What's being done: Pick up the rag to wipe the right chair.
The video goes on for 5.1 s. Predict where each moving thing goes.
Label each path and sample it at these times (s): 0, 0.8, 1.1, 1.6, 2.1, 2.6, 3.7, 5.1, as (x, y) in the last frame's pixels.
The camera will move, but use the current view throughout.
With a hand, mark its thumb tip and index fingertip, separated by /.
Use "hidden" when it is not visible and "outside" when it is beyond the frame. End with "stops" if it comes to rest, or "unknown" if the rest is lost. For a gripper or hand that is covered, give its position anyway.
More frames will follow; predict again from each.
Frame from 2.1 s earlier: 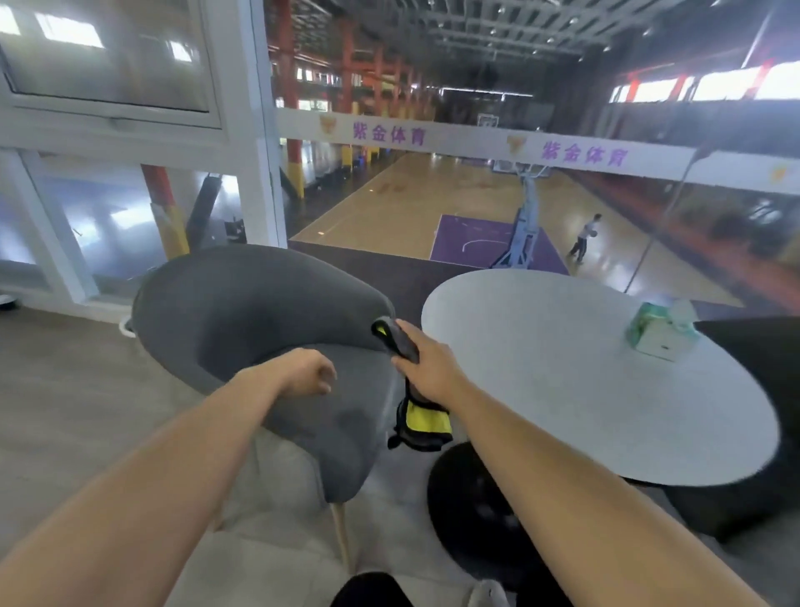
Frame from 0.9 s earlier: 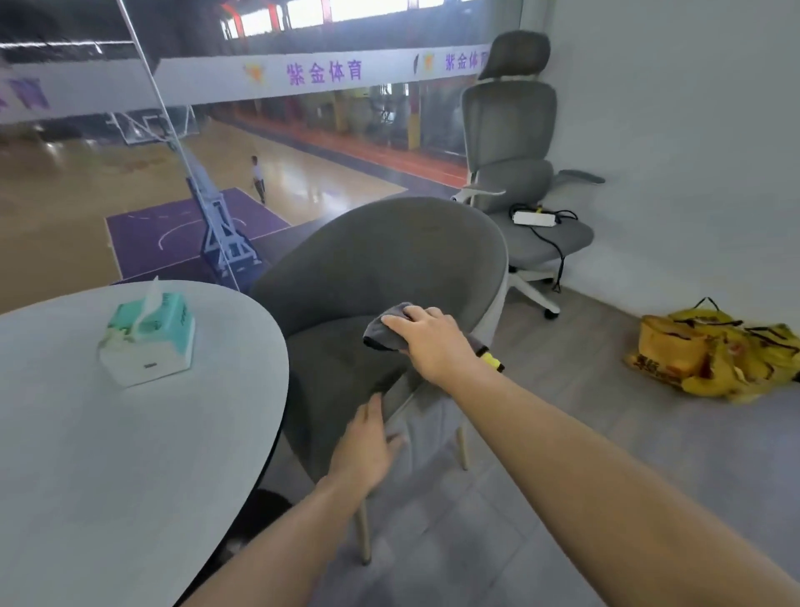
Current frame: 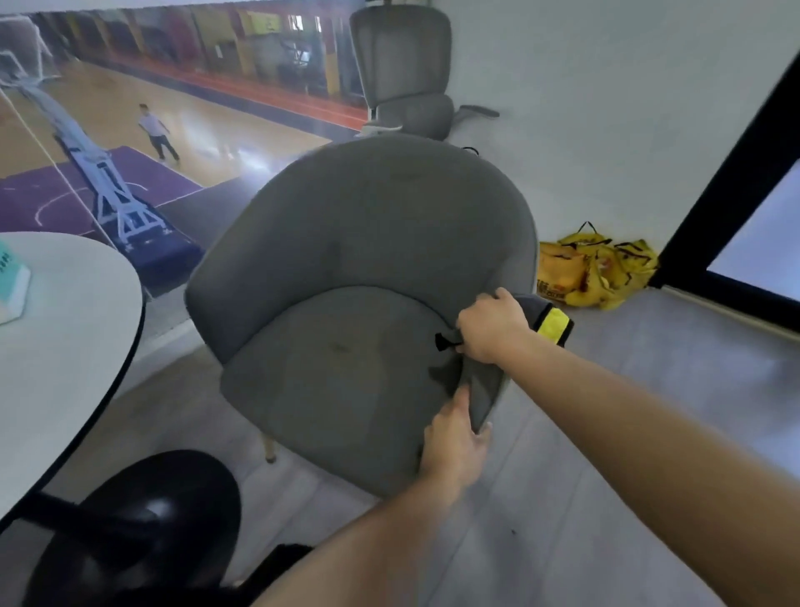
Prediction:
gray and yellow rag: (531, 323) (705, 435) (605, 504) (555, 515) (540, 469) (538, 407) (531, 492) (495, 562)
gray upholstered tub chair: (369, 307) (483, 345) stops
left hand: (488, 416)/(463, 378) (497, 466)/(502, 448) (460, 492)/(465, 474) (472, 496)/(464, 482) (466, 492)/(466, 476) (466, 491)/(470, 472) (458, 464)/(442, 467) (393, 500)/(391, 498)
right hand: (459, 342)/(471, 336) (614, 408)/(597, 384) (545, 461)/(560, 445) (529, 520)/(538, 484) (546, 420)/(556, 401) (539, 367)/(545, 356) (523, 470)/(534, 447) (501, 589)/(485, 533)

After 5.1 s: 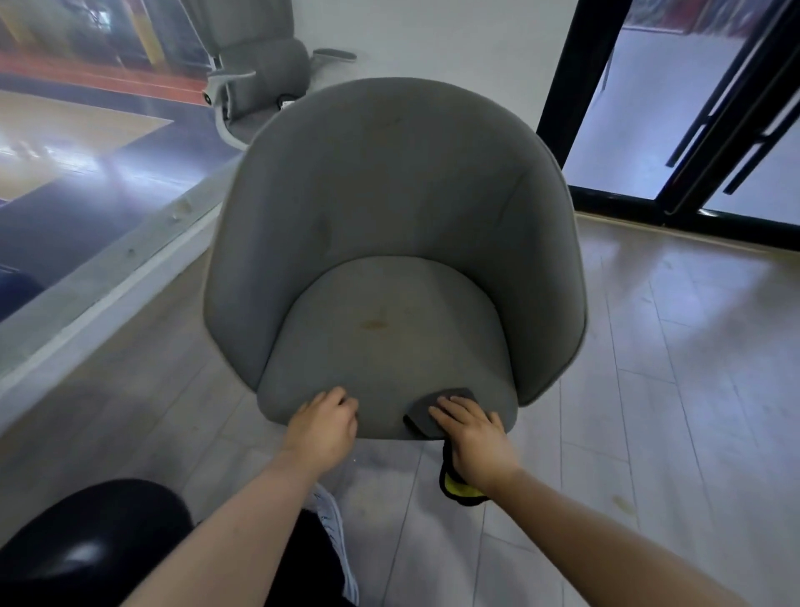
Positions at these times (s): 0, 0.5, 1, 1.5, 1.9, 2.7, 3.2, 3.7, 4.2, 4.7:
gray and yellow rag: (450, 438) (436, 319) (414, 317) (440, 465) (441, 390) (391, 302) (414, 456) (417, 381) (380, 290) (365, 372)
left hand: (347, 422)/(345, 422) (320, 361)/(317, 353) (317, 361)/(318, 354) (332, 413)/(333, 412) (329, 391)/(331, 391) (323, 366)/(326, 351) (298, 392)/(306, 396) (314, 378)/(321, 376) (318, 353)/(321, 340) (315, 380)/(319, 369)
right hand: (459, 456)/(436, 420) (439, 299)/(430, 279) (412, 296)/(395, 280) (436, 445)/(400, 436) (428, 366)/(427, 341) (379, 282)/(371, 273) (411, 446)/(376, 449) (397, 361)/(392, 336) (372, 269)/(367, 253) (352, 358)/(336, 342)

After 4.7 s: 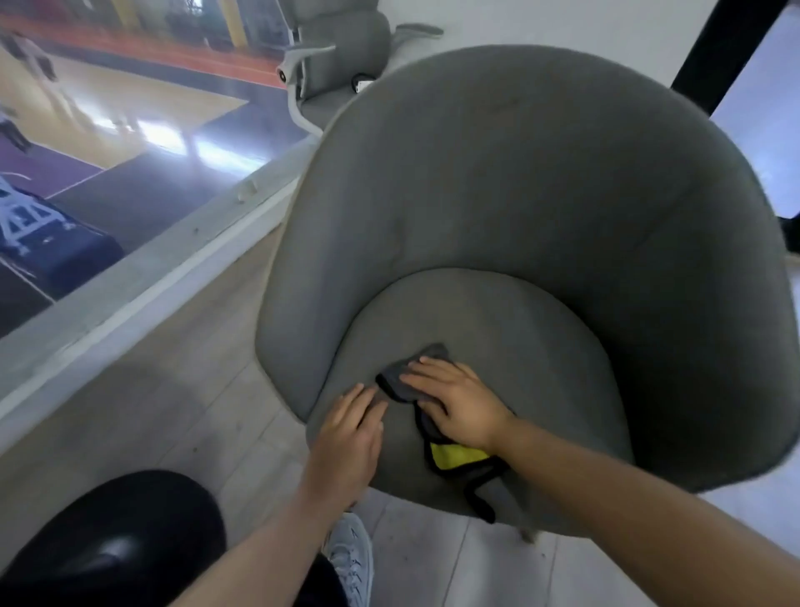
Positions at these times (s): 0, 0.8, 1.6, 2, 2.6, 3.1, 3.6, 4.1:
gray and yellow rag: (438, 419) (454, 386) (408, 395) (478, 540) (436, 324) (400, 382) (492, 561) (530, 365)
left hand: (376, 421)/(381, 405) (320, 276)/(321, 238) (344, 331)/(333, 282) (327, 380)/(328, 350) (365, 317)/(347, 251) (350, 310)/(342, 257) (346, 443)/(350, 407) (361, 310)/(358, 272)
right hand: (424, 399)/(404, 375) (440, 358)/(425, 337) (390, 373)/(377, 342) (466, 559)/(420, 554) (425, 295)/(421, 272) (380, 368)/(367, 347) (478, 580)/(443, 576) (530, 337)/(510, 311)

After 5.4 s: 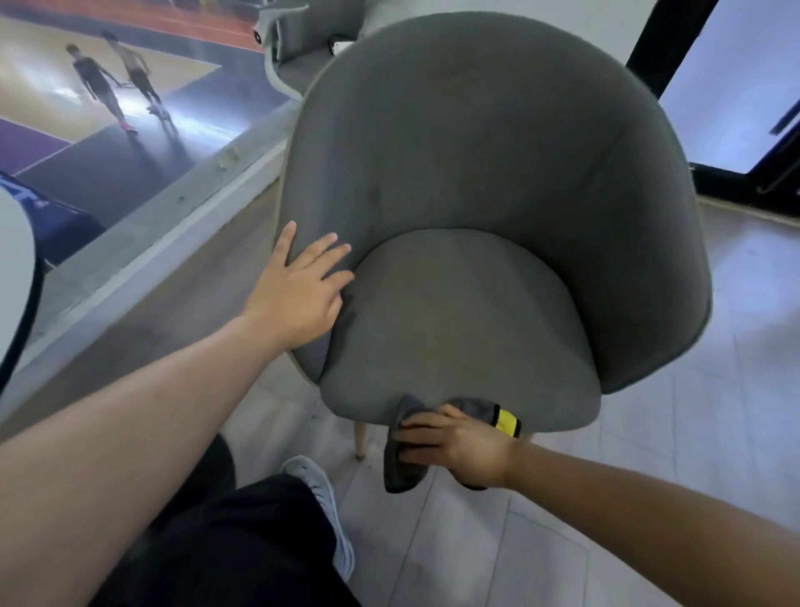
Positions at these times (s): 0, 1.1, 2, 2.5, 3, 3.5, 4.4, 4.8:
gray and yellow rag: (440, 438) (529, 401) (357, 374) (521, 372) (515, 359) (361, 340) (475, 318) (371, 321)
left hand: (337, 291)/(342, 276) (315, 269)/(322, 248) (309, 270)/(318, 258) (309, 272)/(317, 259) (334, 228)/(334, 205) (330, 230)/(335, 213) stops
right hand: (437, 447)/(403, 449) (528, 395)/(534, 364) (336, 357)/(343, 325) (518, 357)/(525, 328) (511, 334)/(519, 312) (345, 315)/(348, 288) (473, 298)/(484, 268) (364, 299)/(363, 273)

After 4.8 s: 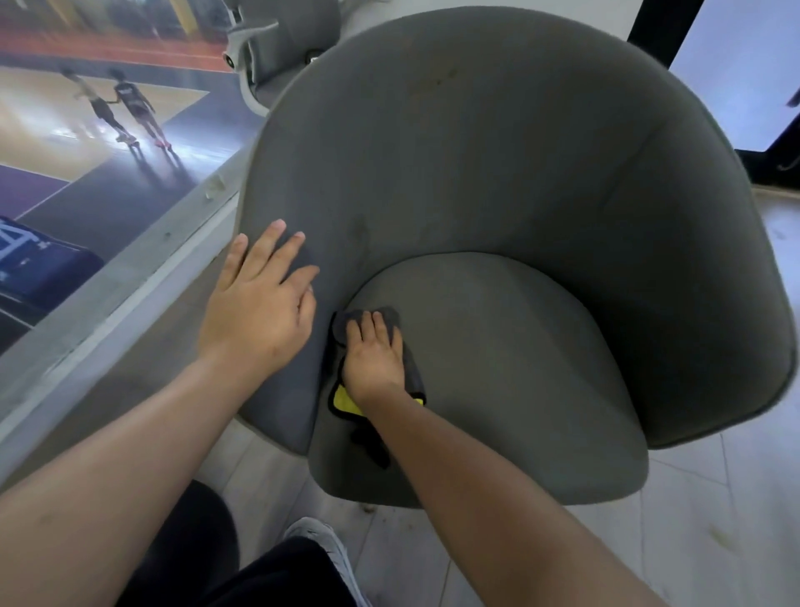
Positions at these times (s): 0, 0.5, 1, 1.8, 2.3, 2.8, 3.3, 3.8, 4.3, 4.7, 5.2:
gray and yellow rag: (369, 373) (555, 350) (374, 348) (514, 314) (385, 322) (498, 297) (440, 299) (382, 408) (434, 427) (437, 285) (428, 356)
left hand: (304, 285)/(306, 265) (306, 258)/(312, 239) (300, 241)/(293, 201) (294, 236)/(279, 197) (290, 238)/(279, 197) (293, 238)/(281, 200) (292, 234)/(282, 195) (293, 234)/(291, 206) (306, 263)/(318, 245) (309, 248)/(317, 218) (309, 250)/(313, 226)
right hand: (358, 349)/(356, 317) (552, 325)/(560, 294) (359, 319)/(365, 288) (515, 297)/(527, 267) (376, 298)/(376, 277) (505, 271)/(507, 259) (435, 273)/(431, 260) (352, 399)/(334, 385) (424, 419)/(393, 416) (418, 280)/(404, 256) (412, 357)/(396, 335)

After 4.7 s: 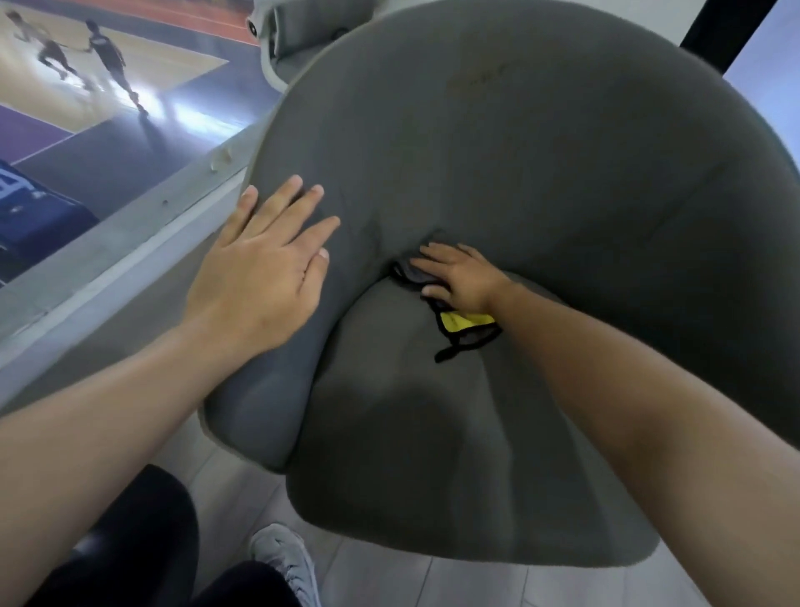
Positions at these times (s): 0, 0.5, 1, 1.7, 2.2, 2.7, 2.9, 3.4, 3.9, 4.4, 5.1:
gray and yellow rag: (448, 298) (430, 377) (466, 526) (514, 303) (551, 480) (564, 380) (552, 325) (570, 408) (577, 580) (333, 379) (308, 241)
left hand: (318, 247)/(329, 212) (316, 248)/(324, 221) (401, 378)/(400, 353) (451, 401)/(446, 371) (457, 462)/(461, 454) (477, 451)/(472, 435) (493, 467)/(489, 428) (495, 496)/(496, 466) outside (258, 270)/(271, 247) (241, 294)/(248, 243)
right hand: (428, 291)/(416, 263) (413, 376)/(398, 348) (461, 527)/(422, 517) (507, 306)/(505, 279) (548, 483)/(526, 451) (590, 382)/(573, 351) (555, 324)/(550, 296) (585, 425)/(578, 390) outside/(571, 561) (345, 375)/(365, 338) (280, 262)/(313, 220)

